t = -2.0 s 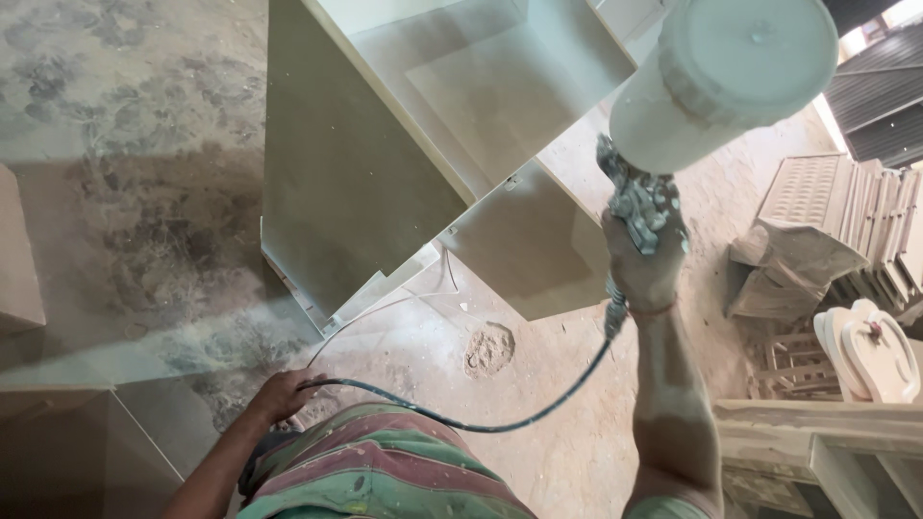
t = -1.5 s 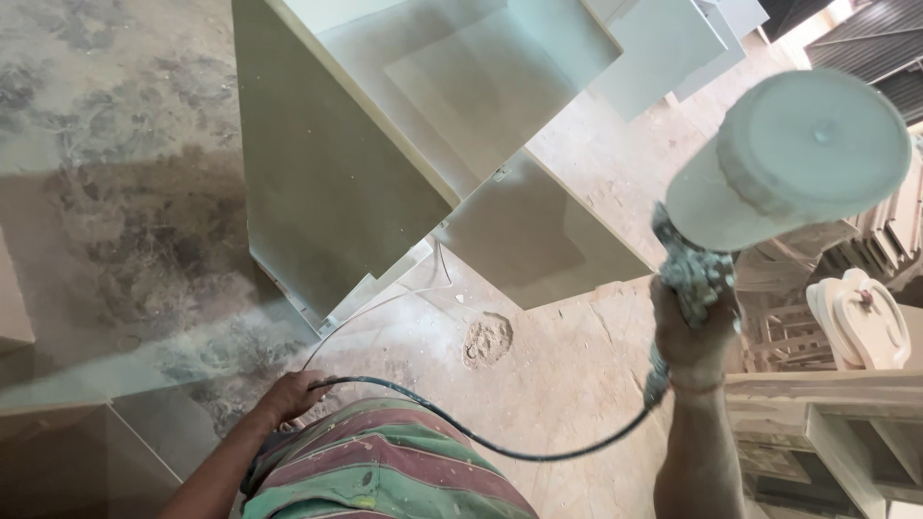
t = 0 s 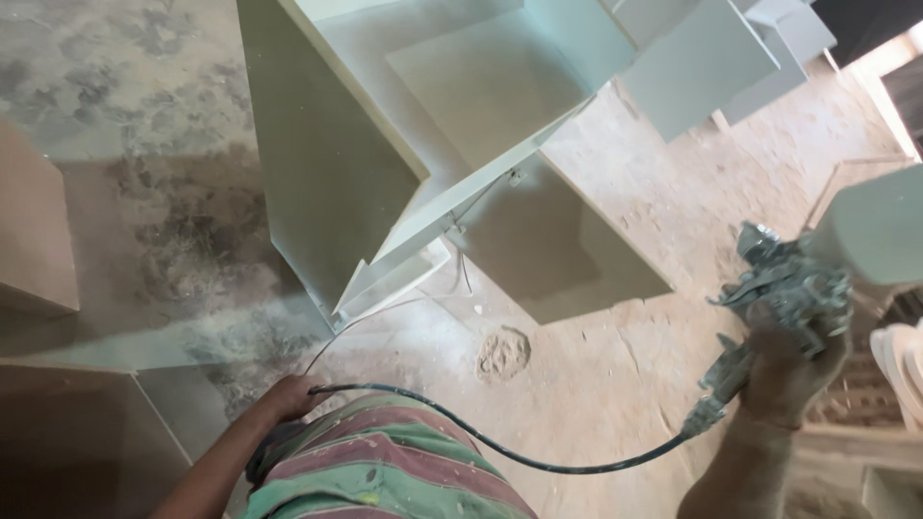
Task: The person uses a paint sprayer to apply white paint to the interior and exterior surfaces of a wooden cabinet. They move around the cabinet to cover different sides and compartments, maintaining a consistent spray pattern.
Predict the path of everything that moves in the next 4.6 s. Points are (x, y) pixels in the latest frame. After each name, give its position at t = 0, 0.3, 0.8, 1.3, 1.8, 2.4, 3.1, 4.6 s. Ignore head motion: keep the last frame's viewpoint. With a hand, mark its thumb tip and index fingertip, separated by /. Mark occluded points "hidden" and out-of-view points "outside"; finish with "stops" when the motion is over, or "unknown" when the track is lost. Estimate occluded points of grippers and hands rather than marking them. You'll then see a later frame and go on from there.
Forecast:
paint spray gun with white cup: (815, 271) (877, 142) outside outside (898, 206) (699, 279) (724, 286) (725, 347)
blue air hose: (505, 453) (634, 451) (660, 369) (636, 331) (532, 389) (521, 389) (530, 403) (499, 461)
left hand: (358, 387)/(343, 389) (440, 371)/(436, 363) (466, 371)/(466, 351) (457, 377)/(454, 360) (481, 366)/(482, 355) (434, 360)/(428, 369) (436, 380)/(423, 397) (407, 466)/(391, 481)
right hand: (761, 312)/(785, 284) (844, 186)/(837, 150) (786, 39)/(825, 2) outside (876, 244)/(879, 226) (659, 312)/(677, 292) (682, 309)/(702, 287) (678, 369)/(702, 334)

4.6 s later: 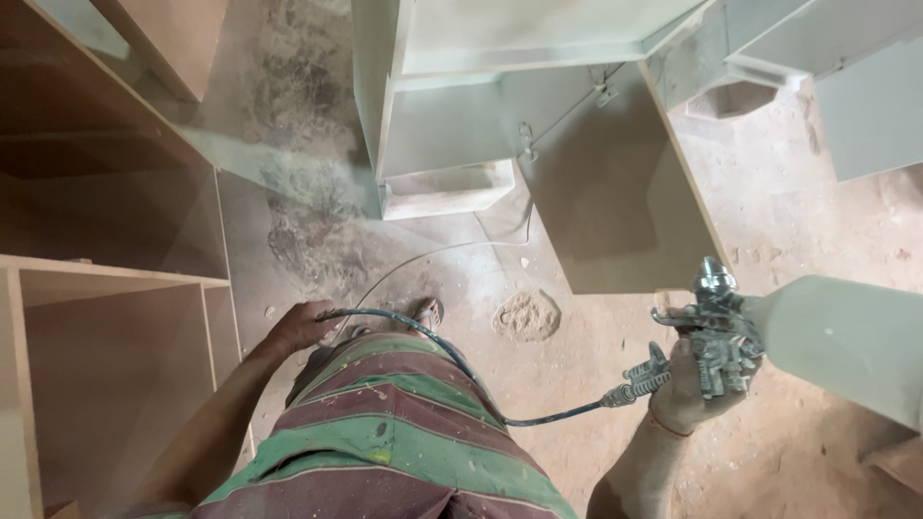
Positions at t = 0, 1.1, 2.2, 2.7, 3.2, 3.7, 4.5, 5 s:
paint spray gun with white cup: (757, 334) (767, 328) (824, 247) outside outside outside outside outside
blue air hose: (454, 356) (447, 355) (503, 393) (522, 343) (672, 291) (541, 305) (677, 268) (691, 266)
left hand: (366, 308)/(348, 317) (344, 331)/(333, 330) (361, 320)/(355, 312) (448, 284)/(445, 268) (439, 274)/(432, 258) (432, 269)/(426, 257) (443, 262)/(440, 248) (449, 268)/(451, 250)
right hand: (682, 334)/(737, 312) (702, 337)/(726, 286) (772, 288)/(858, 234) outside outside outside outside outside

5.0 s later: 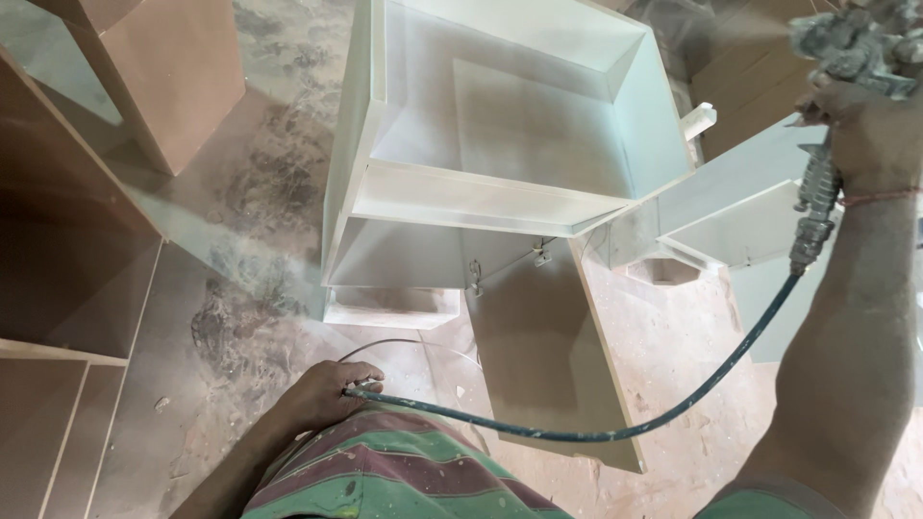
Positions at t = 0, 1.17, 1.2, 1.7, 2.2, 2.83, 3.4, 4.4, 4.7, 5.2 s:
paint spray gun with white cup: (865, 50) (789, 201) (794, 201) (741, 116) (674, 113) (638, 127) (759, 164) (748, 197) (663, 191) (780, 235)
blue air hose: (606, 435) (515, 494) (518, 492) (529, 457) (500, 469) (477, 501) (517, 488) outside outside outside
left hand: (375, 397)/(381, 378) (314, 408)/(299, 404) (317, 409)/(299, 408) (323, 422)/(321, 414) (308, 411)/(305, 415) (297, 409)/(289, 417) (308, 413)/(304, 413) (298, 416)/(295, 415) (292, 419)/(287, 421) (294, 425)/(295, 421)
right hand: (808, 76)/(824, 64) (754, 252)/(759, 216) (759, 248)/(767, 209) (711, 152)/(771, 109) (649, 156)/(682, 99) (617, 173)/(643, 120) (711, 211)/(733, 176) (697, 244)/(736, 195) (630, 254)/(654, 204) (718, 280)/(751, 248)

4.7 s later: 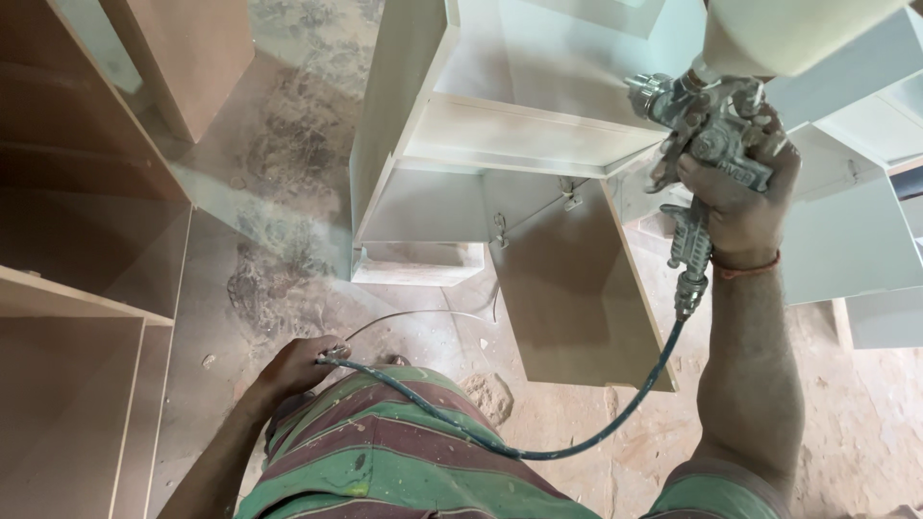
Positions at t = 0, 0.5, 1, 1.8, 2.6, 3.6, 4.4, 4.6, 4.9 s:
paint spray gun with white cup: (721, 104) (821, 147) (721, 146) (730, 180) (814, 220) (841, 242) (844, 277) (879, 300) (782, 306)
blue air hose: (526, 456) (548, 435) (511, 477) (513, 518) (562, 507) (564, 515) (562, 517) (560, 512) (511, 518)
left hand: (361, 347)/(354, 352) (365, 352)/(362, 350) (353, 366)/(344, 365) (344, 386)/(340, 383) (380, 388)/(374, 385) (386, 386)/(377, 386) (392, 384)/(382, 382) (390, 386)/(387, 381) (377, 377)/(371, 374)
right hand: (687, 167)/(710, 118) (759, 196)/(792, 162) (689, 203)/(715, 155) (690, 232)/(720, 185) (762, 259)/(791, 225) (783, 282)/(813, 263) (789, 312)/(812, 286) (814, 325)/(851, 295) (730, 333)/(764, 311)

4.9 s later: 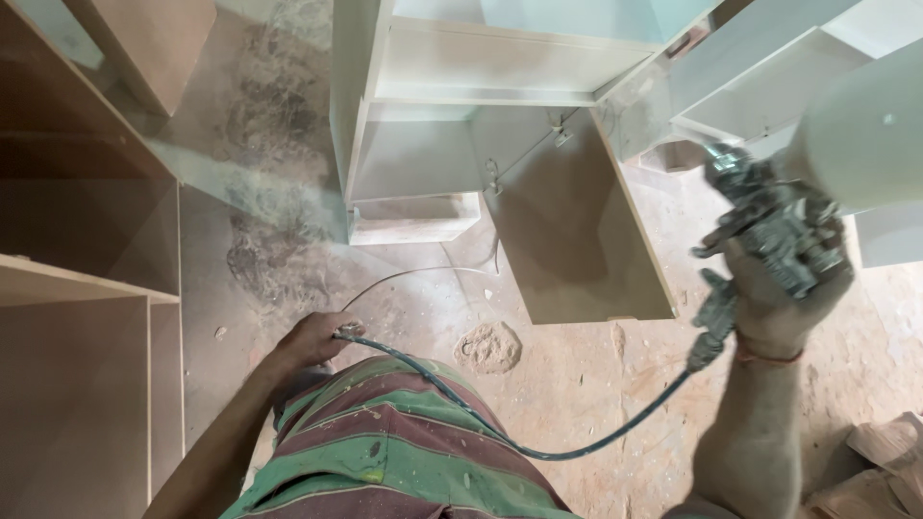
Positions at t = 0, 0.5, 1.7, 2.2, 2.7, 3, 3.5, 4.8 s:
paint spray gun with white cup: (786, 209) (647, 282) (640, 296) (670, 290) (580, 281) (557, 288) (482, 325) (577, 293)
blue air hose: (519, 448) (452, 434) (444, 454) (451, 447) (439, 450) (429, 456) (502, 444) (422, 447)
left hand: (376, 327)/(370, 326) (344, 312)/(338, 300) (362, 373)/(346, 380) (372, 402)/(357, 415) (336, 411)/(323, 429) (342, 430)/(334, 428) (447, 377)/(408, 317) (415, 455)/(393, 437)
right hand: (731, 244)/(768, 217) (606, 323)/(632, 284) (593, 307)/(627, 285) (617, 297)/(658, 278) (536, 306)/(553, 284) (517, 326)/(527, 301) (460, 361)/(467, 350) (525, 306)/(537, 291)

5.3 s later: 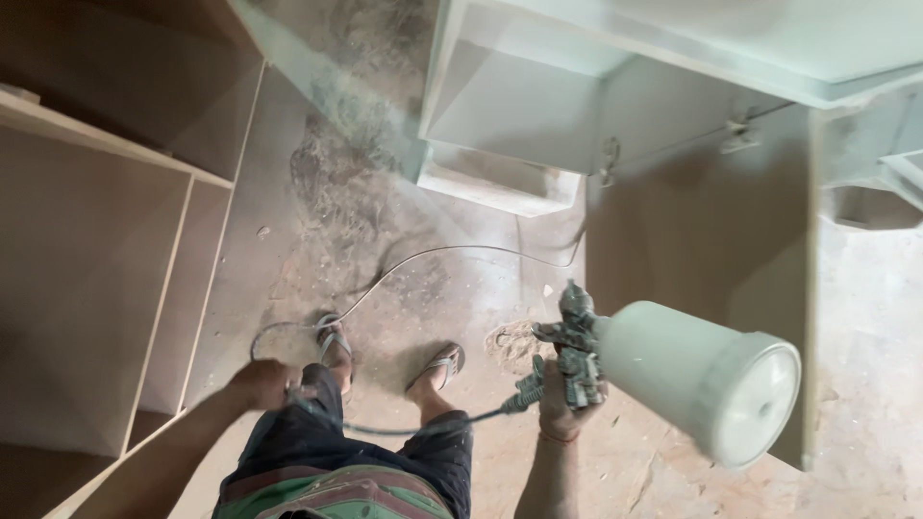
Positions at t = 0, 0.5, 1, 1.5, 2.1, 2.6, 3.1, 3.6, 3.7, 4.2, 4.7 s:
paint spray gun with white cup: (617, 358) (548, 296) (526, 249) (526, 237) (559, 246) (543, 268) (550, 287) (497, 271) (492, 269) (476, 267) (469, 270)
blue air hose: (361, 428) (385, 378) (313, 335) (393, 254) (399, 251) (360, 267) (362, 276) (347, 288) (345, 287) (345, 282) (342, 279)
left hand: (334, 398)/(308, 387) (325, 328)/(322, 313) (424, 339)/(422, 313) (452, 287)/(442, 276) (394, 258)/(384, 242) (350, 260)/(343, 253) (353, 274)/(345, 260) (336, 285)/(331, 273) (334, 284)/(331, 271) (338, 278)/(333, 267) (342, 275)/(328, 268)
right hand: (552, 354)/(575, 334) (500, 295)/(524, 279) (491, 241)/(509, 226) (500, 225)/(519, 212) (524, 235)/(547, 226) (504, 263)/(526, 254) (513, 279)/(535, 273) (464, 274)/(480, 263) (458, 274)/(473, 262) (446, 275)/(456, 262) (437, 276)/(449, 262)

